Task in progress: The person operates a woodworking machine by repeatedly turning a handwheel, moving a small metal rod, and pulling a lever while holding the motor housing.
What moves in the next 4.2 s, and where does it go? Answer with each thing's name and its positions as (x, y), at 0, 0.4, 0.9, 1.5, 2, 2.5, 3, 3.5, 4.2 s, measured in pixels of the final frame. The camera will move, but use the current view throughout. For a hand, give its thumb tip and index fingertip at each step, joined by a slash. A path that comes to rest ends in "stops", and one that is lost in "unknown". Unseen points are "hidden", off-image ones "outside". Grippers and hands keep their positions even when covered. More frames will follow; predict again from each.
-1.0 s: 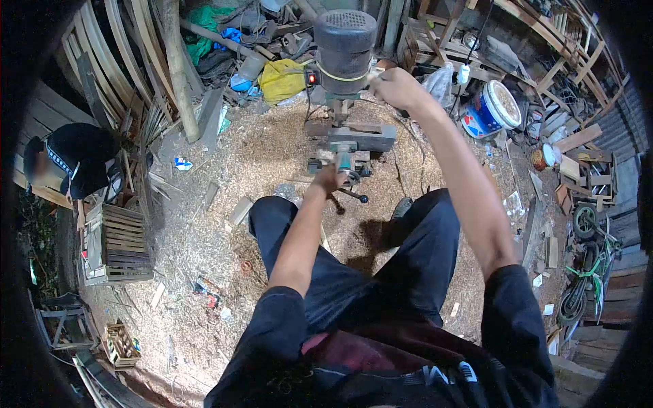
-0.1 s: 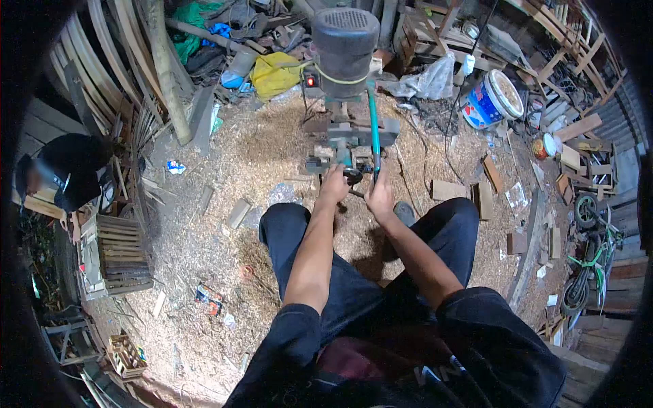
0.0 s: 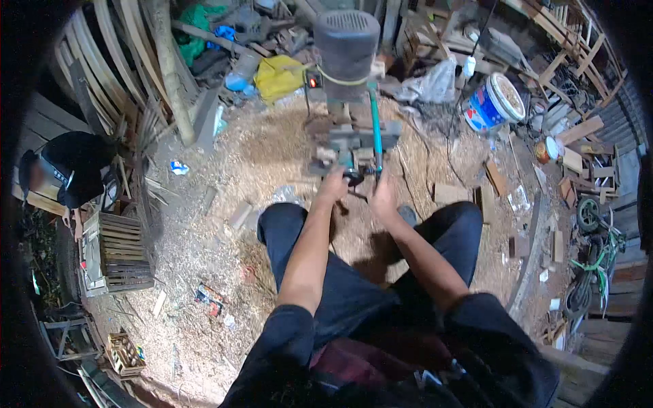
teal lever with black grip: (377, 130) (404, 23) (389, 31) stops
gray motor housing: (346, 53) (347, 30) (347, 36) stops
left hand: (345, 179)/(343, 167) (311, 71)/(298, 64) (311, 78)/(302, 72) (342, 172)/(339, 169) (344, 175)/(340, 168) (345, 176)/(337, 166) (343, 176)/(336, 165) (339, 175)/(333, 166) (326, 121)/(316, 111)
right hand: (375, 181)/(385, 161) (405, 16)/(422, 3) (377, 146)/(380, 147) (359, 198)/(366, 204) (357, 195)/(364, 200) (359, 197)/(366, 201) (365, 197)/(370, 203) (358, 196)/(361, 198) (371, 139)/(371, 141)

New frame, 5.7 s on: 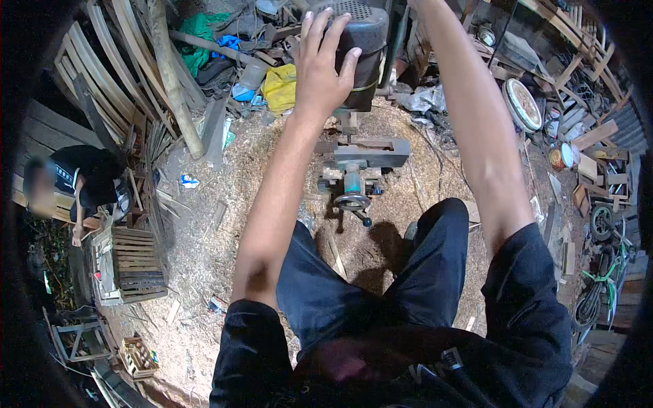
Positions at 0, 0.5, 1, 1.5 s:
teal lever with black grip: (399, 36) (429, 98) (471, 212) (428, 243)
gray motor housing: (353, 53) (348, 55) (349, 61) (349, 74)
left hand: (357, 52)/(347, 17) (358, 101)/(347, 52) (359, 120)/(347, 69) (339, 183)/(325, 155)
right hand: outside (420, 4)/(406, 16) (426, 54)/(419, 76) (421, 178)/(409, 185)

